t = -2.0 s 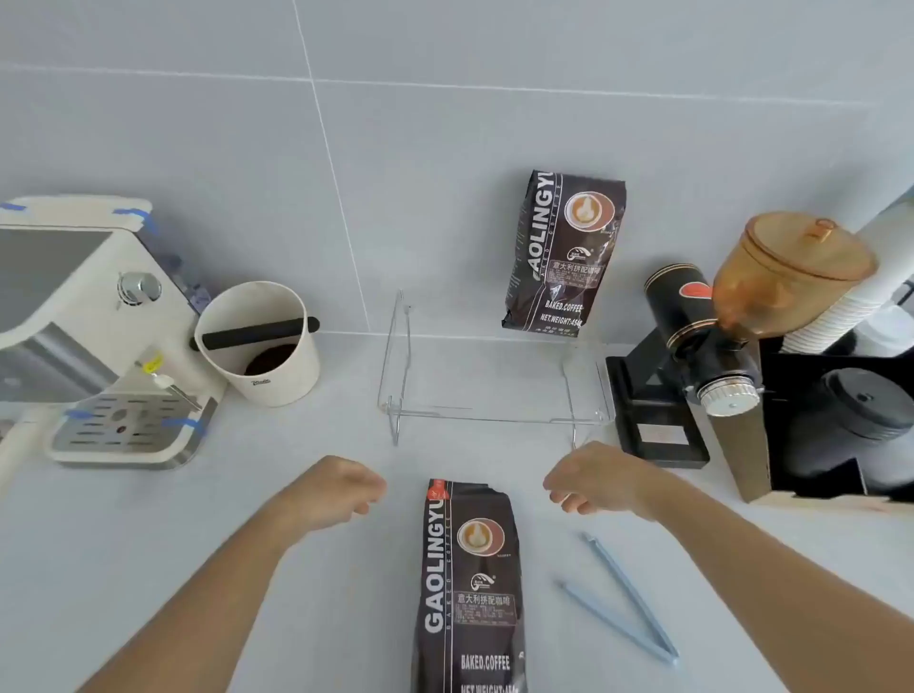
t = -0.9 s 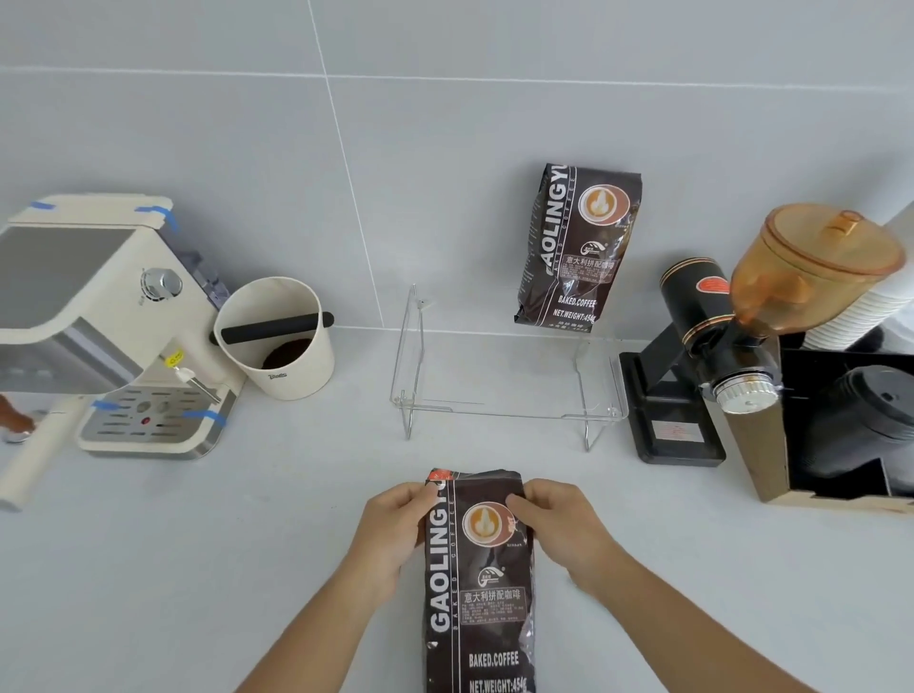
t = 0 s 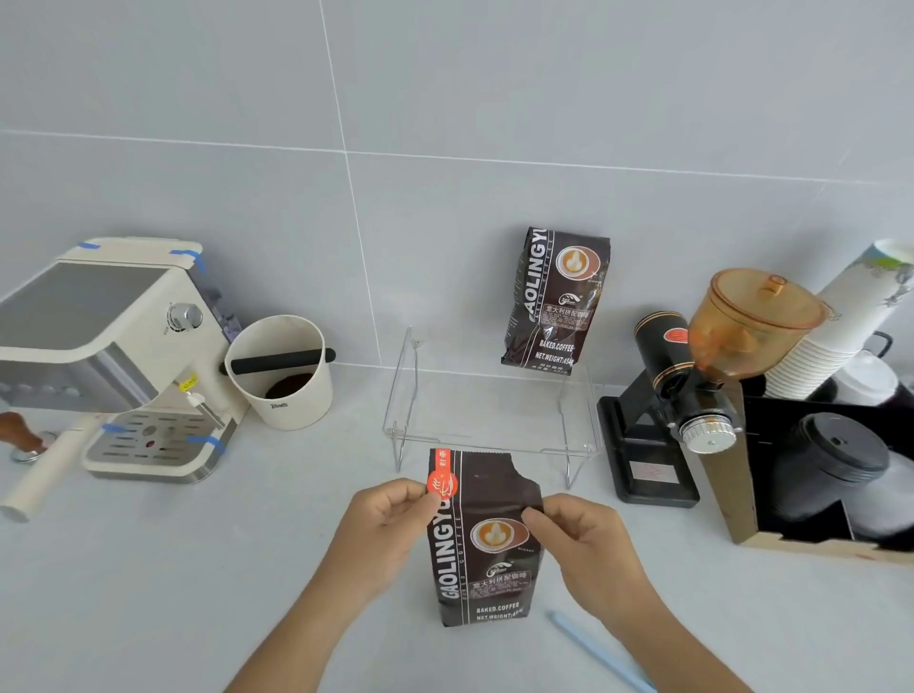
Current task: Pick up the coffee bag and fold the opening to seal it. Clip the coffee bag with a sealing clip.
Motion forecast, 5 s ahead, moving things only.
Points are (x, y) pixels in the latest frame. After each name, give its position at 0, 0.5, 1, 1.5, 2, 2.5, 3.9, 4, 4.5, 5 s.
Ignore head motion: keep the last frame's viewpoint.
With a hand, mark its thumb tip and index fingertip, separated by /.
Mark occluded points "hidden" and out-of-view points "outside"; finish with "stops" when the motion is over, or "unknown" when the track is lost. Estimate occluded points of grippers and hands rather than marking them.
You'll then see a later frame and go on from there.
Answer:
dark brown coffee bag: (486, 552) (481, 559) (480, 561) (481, 566) (480, 564) (483, 570) (484, 575) (486, 577) (489, 575) (489, 570)
light blue sealing clip: (600, 650) (600, 650) (600, 650) (600, 650) (600, 650) (600, 650) (600, 650) (600, 650) (606, 633) (615, 562)
left hand: (436, 494)/(446, 514) (431, 471)/(446, 483) (439, 486)/(429, 443) (444, 498)/(453, 479) (448, 499)/(450, 497) (458, 538)/(463, 496) (439, 527)/(447, 532) (438, 529)/(448, 533) (437, 527)/(447, 530) (438, 521)/(453, 518)
right hand: (525, 516)/(523, 533) (511, 476)/(502, 486) (509, 480)/(502, 448) (497, 492)/(483, 477) (499, 492)/(490, 506) (497, 504)/(488, 502) (619, 587)/(609, 580) (638, 626)/(630, 621) (652, 660)/(651, 675) (650, 558)/(647, 568)

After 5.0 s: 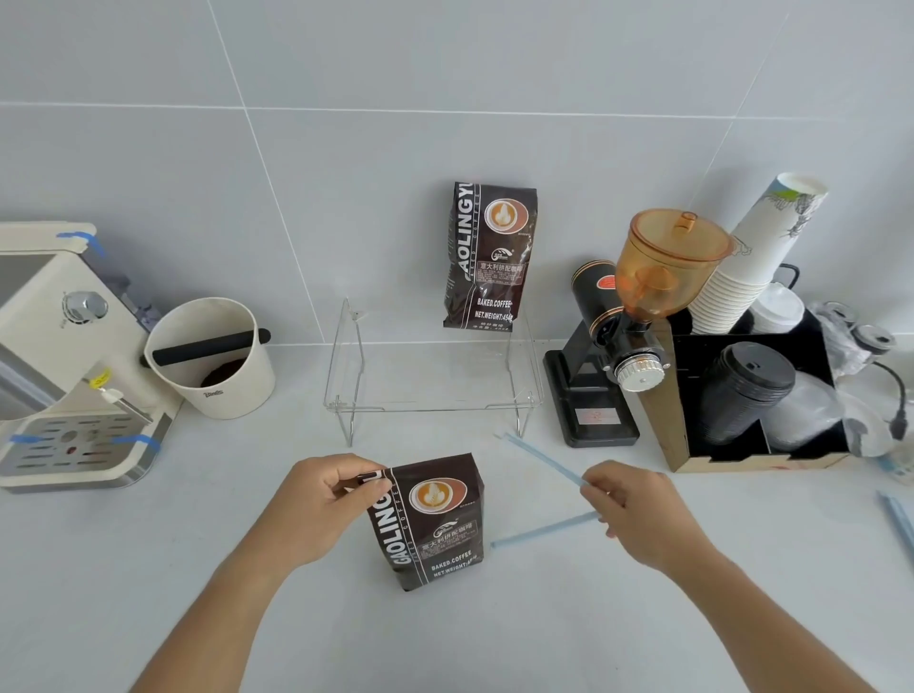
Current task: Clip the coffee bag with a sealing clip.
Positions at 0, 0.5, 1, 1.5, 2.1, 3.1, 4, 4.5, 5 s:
dark brown coffee bag: (431, 523) (413, 525) (431, 524) (429, 525) (425, 527) (424, 527) (424, 528) (428, 521) (429, 522)
light blue sealing clip: (557, 500) (503, 438) (423, 469) (414, 477) (402, 474) (392, 479) (393, 487) (401, 474) (405, 472)
left hand: (383, 485)/(396, 479) (360, 486)/(377, 469) (366, 485)/(379, 475) (367, 482)/(375, 474) (348, 478)/(363, 473) (357, 488)/(363, 459) (356, 492)/(364, 482) (388, 526)/(381, 480) (393, 544)/(382, 501)
right hand: (590, 492)/(588, 501) (551, 427)/(545, 426) (476, 443)/(476, 457) (479, 482)/(465, 462) (468, 473)/(454, 459) (462, 467)/(454, 464) (466, 475)/(460, 468) (472, 509)/(455, 469) (470, 513)/(459, 473)

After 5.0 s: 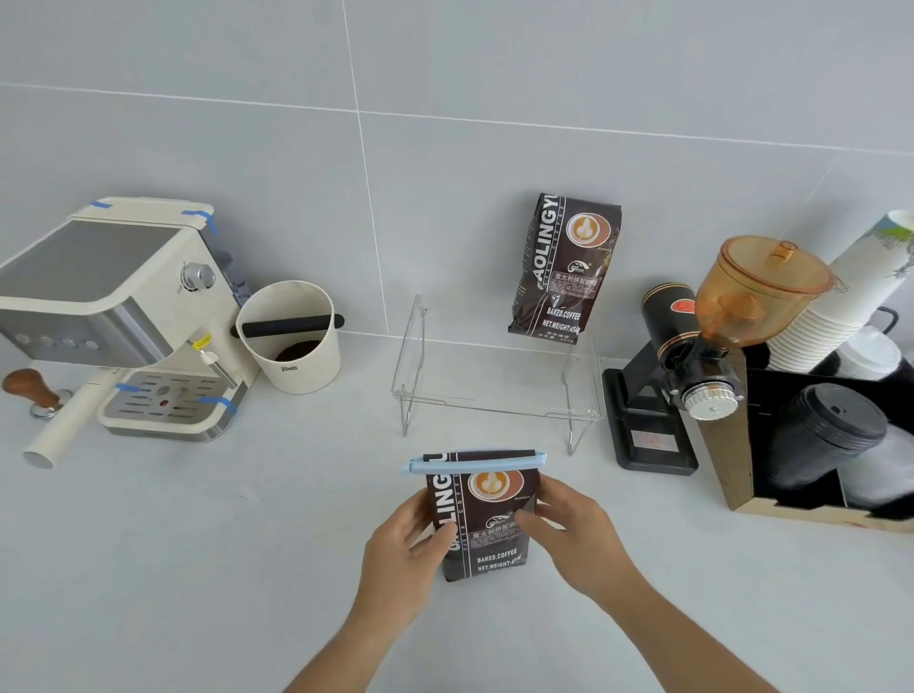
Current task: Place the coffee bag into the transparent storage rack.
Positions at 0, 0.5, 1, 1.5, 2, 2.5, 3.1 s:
dark brown coffee bag: (483, 517) (482, 516) (479, 399) (470, 267) (468, 259) stops
light blue sealing clip: (476, 463) (474, 462) (477, 329) (468, 198) (467, 203) (466, 198) (468, 189)
left hand: (446, 533)/(440, 490) (448, 534)/(447, 501) (437, 418)/(441, 384) (431, 276)/(441, 247) (438, 259)/(449, 240) stops
right hand: (524, 516)/(516, 475) (522, 509)/(505, 496) (527, 387)/(510, 380) (511, 261)/(491, 248) (501, 254)/(483, 246) (490, 251)/(481, 233) (488, 249)/(480, 227)

